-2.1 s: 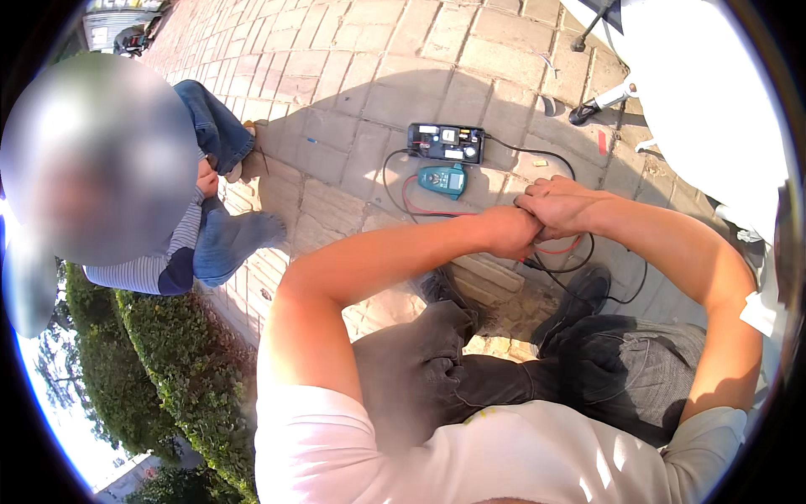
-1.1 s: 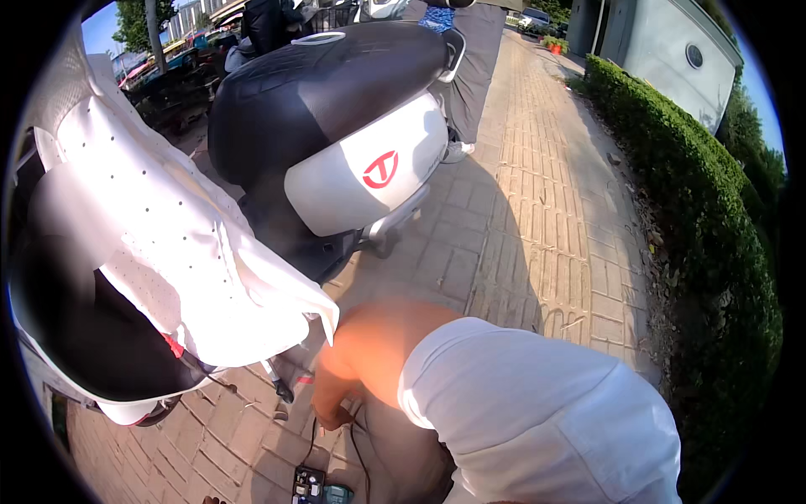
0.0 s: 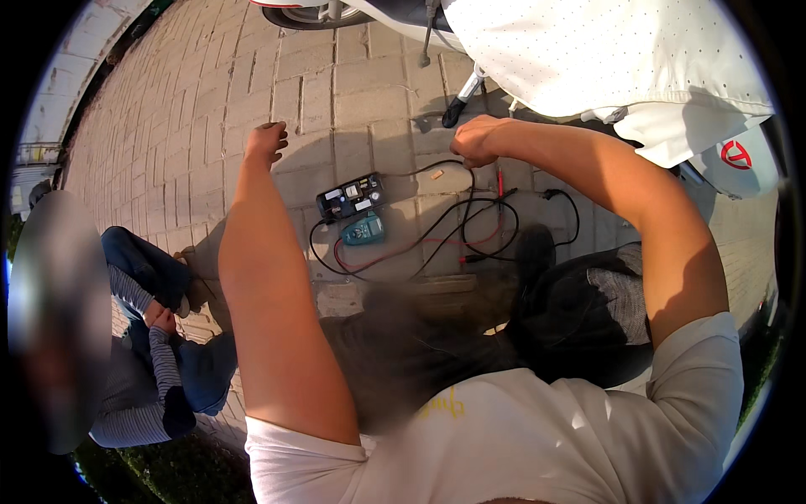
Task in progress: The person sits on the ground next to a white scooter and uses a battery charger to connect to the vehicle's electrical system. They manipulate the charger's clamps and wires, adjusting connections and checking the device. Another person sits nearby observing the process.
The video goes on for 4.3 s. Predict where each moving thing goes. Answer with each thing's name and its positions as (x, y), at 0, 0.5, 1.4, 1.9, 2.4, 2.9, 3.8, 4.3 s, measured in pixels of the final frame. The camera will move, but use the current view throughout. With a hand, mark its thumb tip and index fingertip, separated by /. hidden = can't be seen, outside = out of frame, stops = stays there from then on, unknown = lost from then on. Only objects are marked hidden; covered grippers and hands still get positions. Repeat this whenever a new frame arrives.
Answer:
left hand: (277, 124)/(275, 126) (278, 145)/(277, 148) (295, 137)/(291, 152) (288, 146)/(284, 156) (282, 136)/(275, 143) (276, 137)/(269, 144) (280, 132)/(273, 140) (290, 144)/(284, 151)
right hand: (468, 156)/(468, 150) (500, 173)/(493, 161) (504, 147)/(503, 138) (498, 145)/(496, 136) (505, 145)/(507, 139) (502, 149)/(503, 144) (509, 152)/(506, 145) (430, 101)/(429, 98)

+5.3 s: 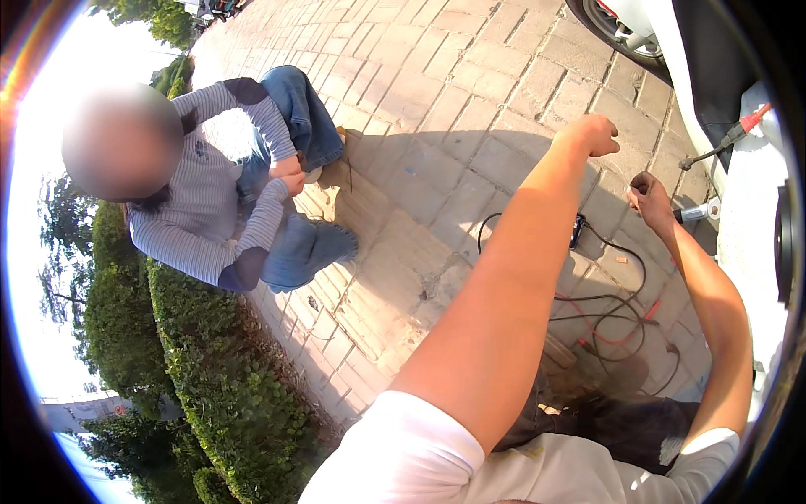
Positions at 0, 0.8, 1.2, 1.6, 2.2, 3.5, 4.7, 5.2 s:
thin metal wire: (633, 188) (648, 203) (643, 207) (626, 203) (691, 171) (654, 184) (673, 157) (666, 146)
left hand: (613, 150)/(608, 140) (639, 201)/(636, 204) (637, 203)/(632, 206) (617, 201)/(614, 201) (672, 169)/(672, 168) (646, 182)/(638, 172) (667, 158)/(651, 158) (658, 146)/(642, 147)
right hand: (631, 190)/(633, 190) (655, 206)/(654, 202) (650, 212)/(648, 209) (638, 212)/(637, 210) (693, 177)/(694, 179) (661, 183)/(655, 193) (674, 149)/(678, 168) (672, 141)/(674, 158)

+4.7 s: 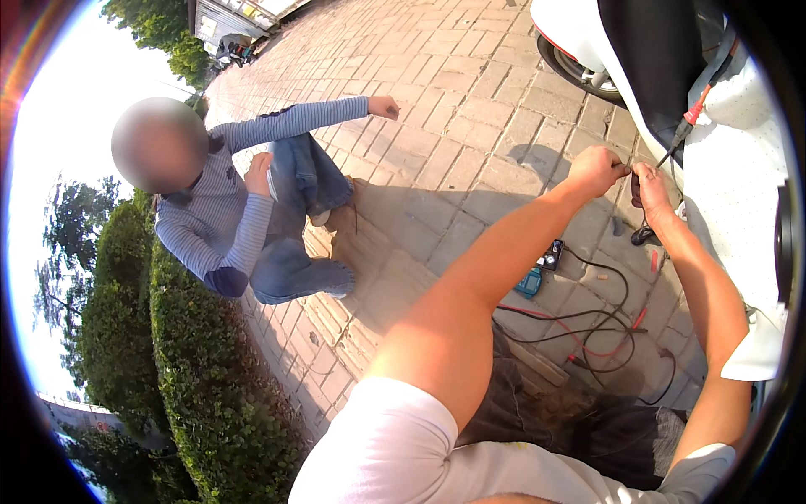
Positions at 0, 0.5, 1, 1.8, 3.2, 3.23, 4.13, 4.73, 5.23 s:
thin metal wire: (630, 168) (624, 161) (622, 151) (627, 148) (628, 154) (628, 154) (626, 153) (620, 148) (631, 145)
left hand: (626, 171)/(613, 175) (618, 164)/(605, 168) (614, 154)/(598, 163) (618, 151)/(602, 161) (628, 163)/(616, 164) (628, 163)/(615, 164) (622, 158)/(606, 169) (622, 148)/(607, 170) (618, 158)/(622, 150)
right hand: (633, 163)/(639, 178) (630, 156)/(634, 171) (632, 149)/(634, 163) (638, 145)/(641, 161) (632, 151)/(636, 170) (631, 152)/(635, 170) (631, 146)/(631, 156) (624, 148)/(630, 162) (637, 139)/(636, 153)

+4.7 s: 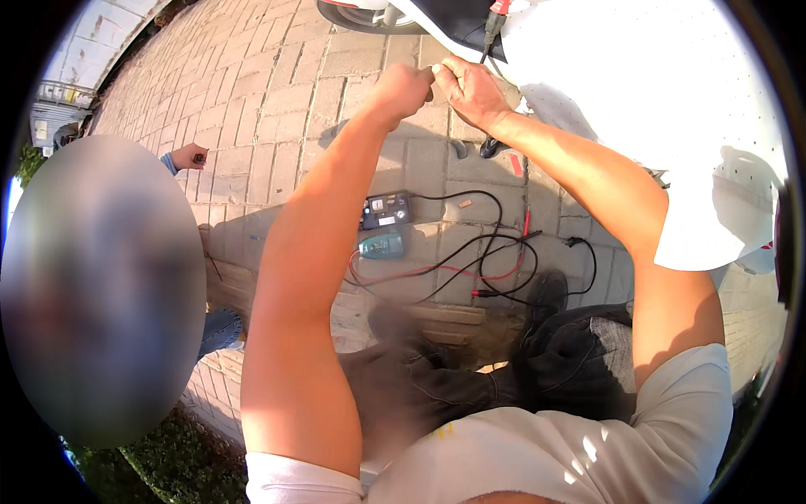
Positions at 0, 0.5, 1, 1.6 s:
thin metal wire: (433, 71) (445, 63) (467, 78) (465, 75)
left hand: (436, 70)/(427, 99) (433, 82)/(437, 72) (468, 91)/(459, 90) (467, 89)/(458, 92)
right hand: (436, 68)/(450, 80) (450, 54)/(454, 68) (461, 64)/(482, 75) (460, 68)/(480, 77)

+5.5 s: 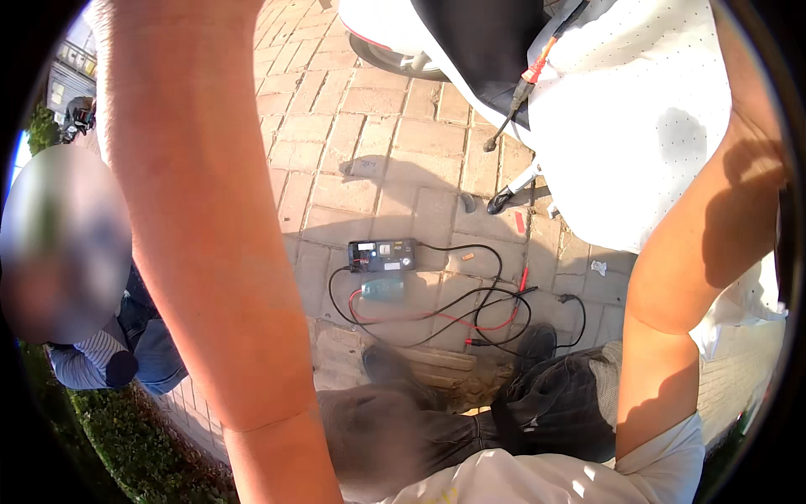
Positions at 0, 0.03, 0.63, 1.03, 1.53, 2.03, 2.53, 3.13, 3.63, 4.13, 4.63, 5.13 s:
thin metal wire: hidden hidden outside outside outside (507, 16) (504, 12) (493, 13) (496, 5) (490, 8) (518, 10) outside
left hand: outside outside outside/(561, 2) outside/(276, 17) outside/(448, 1) outside outside outside outside outside outside outside

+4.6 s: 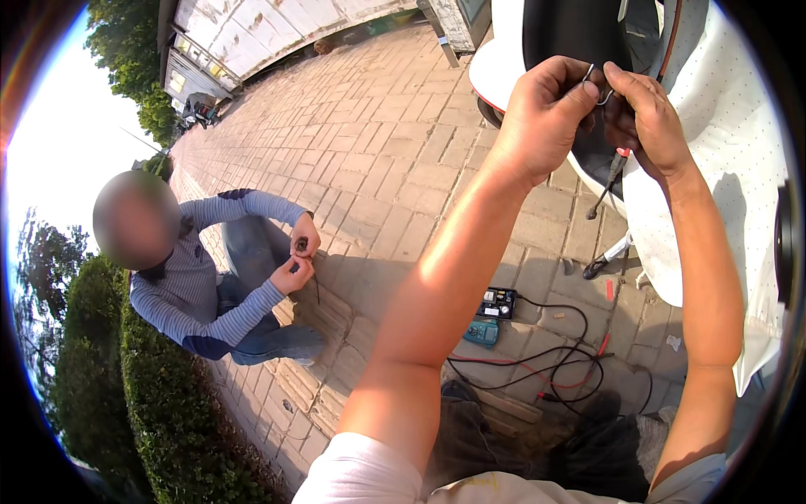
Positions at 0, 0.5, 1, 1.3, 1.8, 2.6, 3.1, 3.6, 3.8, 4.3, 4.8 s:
thin metal wire: (600, 101) (606, 76) (593, 67) (591, 85) (588, 82) (579, 86) (581, 88) (583, 89) (582, 91) (579, 104) (581, 108)
left hand: (598, 87)/(599, 80) (600, 69)/(593, 47) (622, 93)/(597, 42) (618, 103)/(595, 45) (613, 95)/(596, 64) (576, 86)/(553, 105) (566, 69)/(554, 109) (574, 83)/(566, 84) (571, 82)/(566, 78) (568, 82)/(563, 75) (570, 85)/(568, 84)
right hand: (612, 64)/(604, 97) (619, 57)/(604, 85) (626, 61)/(602, 76) (620, 68)/(612, 99) (613, 61)/(626, 102) (585, 94)/(600, 116) (576, 98)/(601, 119) (582, 90)/(611, 115) (582, 90)/(610, 115) (584, 88)/(609, 113) (590, 91)/(617, 117)

